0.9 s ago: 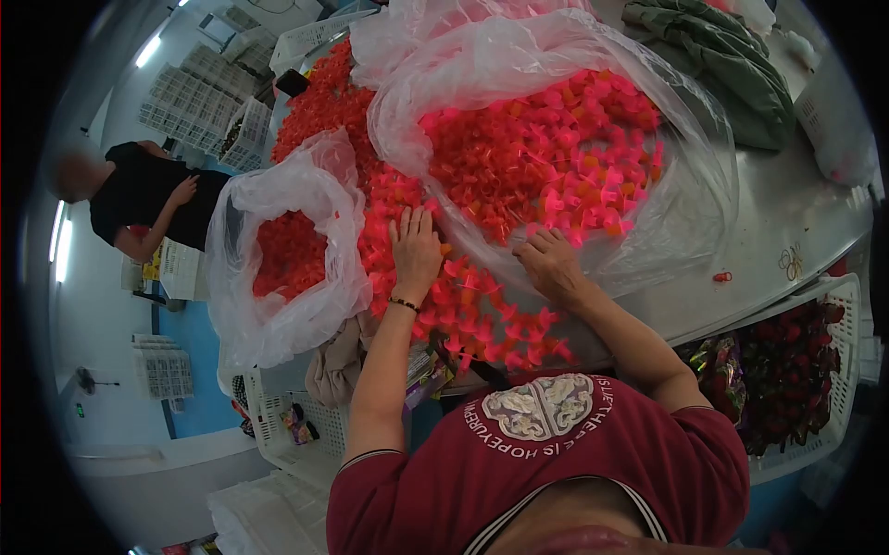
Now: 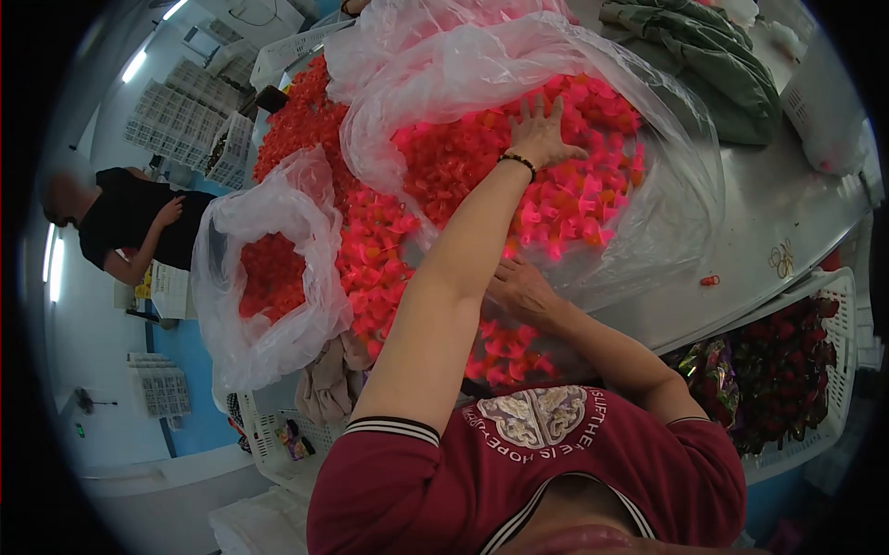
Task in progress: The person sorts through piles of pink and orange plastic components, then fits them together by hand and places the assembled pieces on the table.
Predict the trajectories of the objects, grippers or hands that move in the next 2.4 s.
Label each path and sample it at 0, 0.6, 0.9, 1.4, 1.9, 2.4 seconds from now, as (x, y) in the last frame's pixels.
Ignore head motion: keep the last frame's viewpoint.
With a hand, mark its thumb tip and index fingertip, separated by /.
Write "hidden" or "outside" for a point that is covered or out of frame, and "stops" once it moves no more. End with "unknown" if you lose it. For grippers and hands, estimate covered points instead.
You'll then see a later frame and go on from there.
large clear plastic bag of pink and orange components: (528, 160) (528, 160) (528, 160) (531, 162) (539, 154) (549, 147)
left hand: (585, 157)/(556, 93) (576, 165)/(566, 134) (579, 171)/(573, 143) (423, 173)/(379, 166) (463, 153)/(420, 137) (478, 160)/(434, 138)
right hand: (495, 293)/(478, 279) (493, 286)/(479, 261) (445, 252)/(432, 230) (449, 223)/(431, 201) (465, 211)/(449, 187) (547, 93)/(541, 72)

